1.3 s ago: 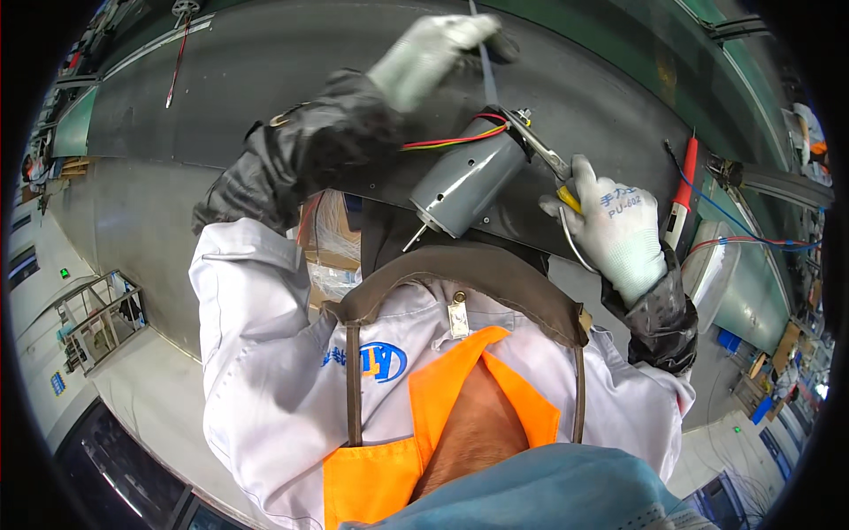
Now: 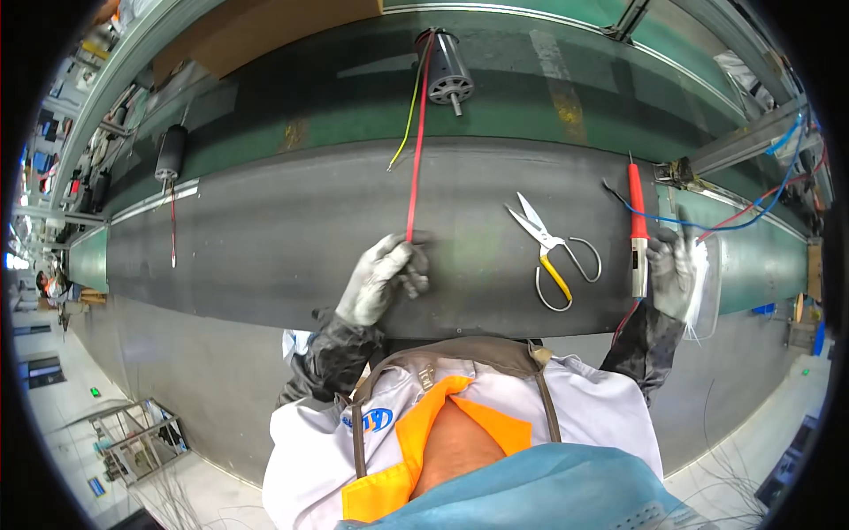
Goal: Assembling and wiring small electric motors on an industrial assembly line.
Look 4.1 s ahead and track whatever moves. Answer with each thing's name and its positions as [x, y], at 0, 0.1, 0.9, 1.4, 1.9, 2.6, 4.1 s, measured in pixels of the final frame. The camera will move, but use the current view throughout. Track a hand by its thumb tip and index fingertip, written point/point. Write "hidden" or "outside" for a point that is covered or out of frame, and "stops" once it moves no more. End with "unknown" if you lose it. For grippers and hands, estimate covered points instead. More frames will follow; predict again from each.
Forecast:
blue test lead with black clip: [650, 217] [621, 218] [559, 271] [562, 270] [550, 248] [535, 238] [562, 243]
red and white test probe: [638, 225] [638, 225] [638, 225] [638, 225] [638, 225] [566, 171] [669, 218]
left hand: [407, 244]/[420, 234] [430, 244]/[448, 236] [460, 188]/[486, 187] [465, 193]/[493, 194] [455, 197]/[484, 194] [436, 205]/[465, 197] [430, 188]/[443, 198]
right hand: [668, 237]/[659, 220] [606, 231]/[594, 219] [502, 238]/[503, 185] [505, 239]/[503, 186] [505, 238]/[501, 184] [579, 197]/[582, 162] [505, 285]/[479, 242]

